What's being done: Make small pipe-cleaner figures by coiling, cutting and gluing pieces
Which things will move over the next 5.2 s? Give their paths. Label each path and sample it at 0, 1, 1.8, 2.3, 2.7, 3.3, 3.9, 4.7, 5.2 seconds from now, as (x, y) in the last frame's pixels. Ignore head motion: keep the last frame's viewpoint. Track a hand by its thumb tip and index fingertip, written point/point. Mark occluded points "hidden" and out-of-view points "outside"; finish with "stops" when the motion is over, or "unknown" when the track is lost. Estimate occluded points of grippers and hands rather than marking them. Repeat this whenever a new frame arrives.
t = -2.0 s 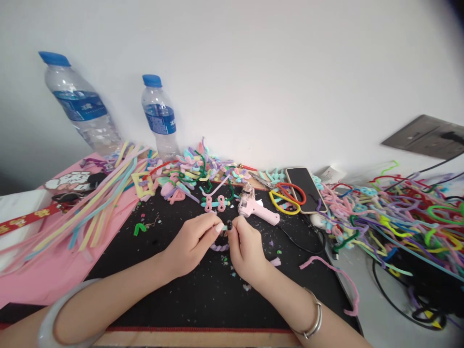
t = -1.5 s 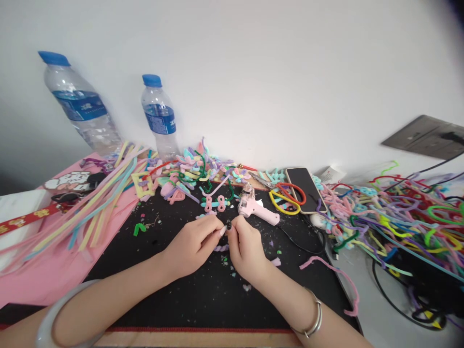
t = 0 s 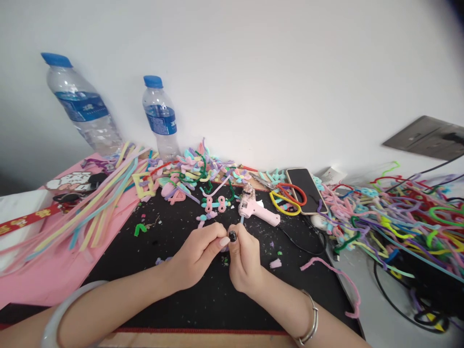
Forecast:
red and yellow scissors: (283, 196) (283, 196) (283, 196) (283, 196) (283, 196) (283, 196) (278, 193) (264, 200) (253, 205)
small teal pipe-cleaner coil: (228, 237) (227, 225) (225, 225) (225, 224) (224, 223) (224, 223) (221, 213) (215, 205) (216, 205)
left hand: (224, 235)/(219, 251) (223, 227)/(223, 239) (221, 223)/(220, 234) (218, 223)/(217, 235) (216, 221)/(222, 226) (217, 224)/(221, 233) (216, 217)/(222, 223) (212, 210)/(217, 215) (208, 208)/(214, 212)
right hand: (231, 236)/(231, 249) (231, 225)/(232, 238) (229, 228)/(227, 233) (231, 229)/(227, 234) (231, 229)/(224, 228) (229, 230)/(224, 235) (280, 201)/(279, 191) unknown

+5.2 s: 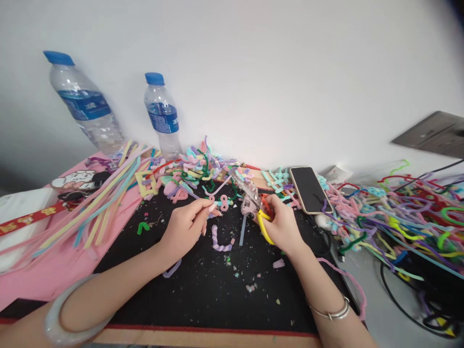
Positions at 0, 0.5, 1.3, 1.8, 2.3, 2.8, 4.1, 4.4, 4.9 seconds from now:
red and yellow scissors: (257, 205) (242, 216) (239, 218) (240, 218) (241, 220) (282, 189) (280, 197) stops
small teal pipe-cleaner coil: (218, 204) (211, 199) (209, 201) (209, 202) (211, 199) (219, 205) (230, 223) (228, 222) (234, 217)
left hand: (211, 207)/(217, 211) (206, 204)/(211, 208) (203, 204)/(207, 210) (203, 204)/(207, 208) (204, 204)/(210, 207) (212, 210)/(218, 211) (221, 226)/(229, 224) (219, 225)/(227, 226) (205, 209)/(216, 208)
right hand: (257, 214)/(263, 210) (243, 225)/(252, 224) (242, 229)/(251, 227) (241, 230)/(250, 227) (237, 228)/(253, 232) (286, 198)/(290, 188) (238, 226)/(230, 227) (237, 226)/(229, 228) (240, 219)/(233, 219)

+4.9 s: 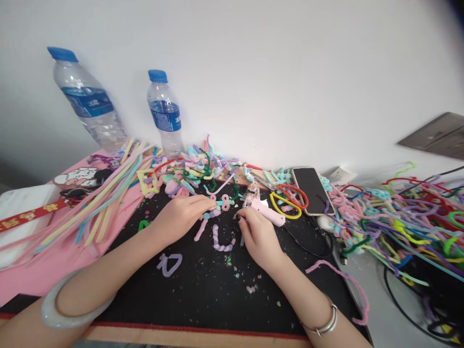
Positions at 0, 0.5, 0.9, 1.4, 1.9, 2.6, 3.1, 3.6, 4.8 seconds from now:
small teal pipe-cleaner coil: (236, 217) (223, 217) (223, 216) (222, 209) (219, 210) (220, 211) (225, 226) stops
left hand: (206, 208)/(218, 207) (214, 214)/(222, 215) (213, 213)/(221, 213) (207, 213)/(213, 209) (208, 215)/(216, 210) (210, 216)/(218, 210) (212, 218)/(220, 211) (215, 212)/(219, 208) (215, 212)/(218, 207)
right hand: (242, 219)/(235, 219) (231, 220)/(224, 218) (230, 218)/(225, 219) (228, 210)/(226, 212) (226, 210)/(223, 212) (227, 210)/(224, 212) (248, 215)/(239, 208) (265, 212)/(263, 202) (251, 222)/(245, 214)

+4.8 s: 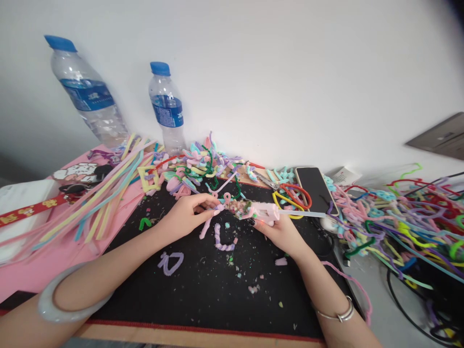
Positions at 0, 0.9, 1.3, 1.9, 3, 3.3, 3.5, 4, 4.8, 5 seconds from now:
pink hot glue gun: (261, 210) (262, 209) (258, 207) (271, 210) stops
small teal pipe-cleaner coil: (227, 225) (227, 225) (227, 225) (227, 225) (231, 215) stops
pink, purple and teal pipe-cleaner figure: (209, 219) (208, 218) (208, 217) (208, 220) (211, 227) stops
left hand: (217, 211)/(220, 206) (217, 208)/(218, 204) (217, 207)/(219, 203) (218, 211)/(221, 207) (222, 217)/(224, 215) stops
right hand: (254, 222)/(247, 213) (260, 215)/(260, 206) (265, 215)/(263, 198) (235, 223)/(231, 223) (241, 214)/(236, 215) (239, 215)/(235, 217) (239, 215)/(235, 216) (240, 217)/(235, 213) (238, 217)/(232, 218) (238, 217)/(232, 217)

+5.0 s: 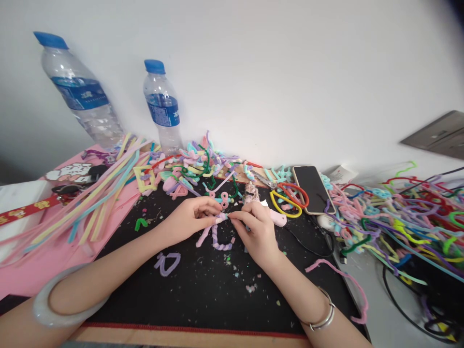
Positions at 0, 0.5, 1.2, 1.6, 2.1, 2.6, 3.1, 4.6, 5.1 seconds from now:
pink, purple and teal pipe-cleaner figure: (207, 228) (207, 228) (208, 227) (208, 227) (207, 228) (207, 228) (207, 228) (209, 214) (206, 217)
left hand: (221, 218)/(221, 212) (222, 217)/(221, 211) (221, 217)/(221, 210) (222, 218)/(221, 210) (221, 218)/(221, 211) (221, 218)/(222, 209) (222, 218)/(221, 208) (219, 217)/(219, 211) (206, 196)/(203, 207)
right hand: (235, 216)/(229, 217) (234, 217)/(229, 217) (235, 217)/(229, 217) (234, 218)/(229, 218) (234, 217)/(229, 218) (233, 217)/(229, 217) (233, 218)/(228, 218) (249, 213)/(240, 215) (249, 216)/(248, 230)

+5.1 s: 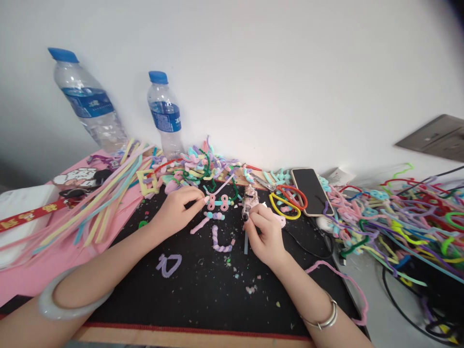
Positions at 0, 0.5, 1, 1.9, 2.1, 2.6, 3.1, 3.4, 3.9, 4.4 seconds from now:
dark green pipe cleaner: (236, 191) (236, 191) (233, 190) (233, 214) (239, 221) (251, 231) (254, 237) (253, 238) (251, 240) (249, 244)
left hand: (207, 198)/(203, 209) (212, 202)/(216, 204) (202, 191)/(206, 192) (214, 205)/(214, 211) (216, 210)/(214, 221) (218, 216)/(219, 224) (220, 221)/(223, 226) (220, 220)/(223, 224) (220, 221)/(225, 224) (220, 223)/(220, 231)
right hand: (249, 218)/(247, 232) (244, 210)/(246, 218) (239, 192)/(232, 196) (247, 211)/(253, 207) (235, 222)/(237, 217) (239, 224)/(238, 232) (238, 225)/(237, 235) (237, 226)/(237, 237) (236, 224)/(231, 232) (235, 225)/(235, 237)

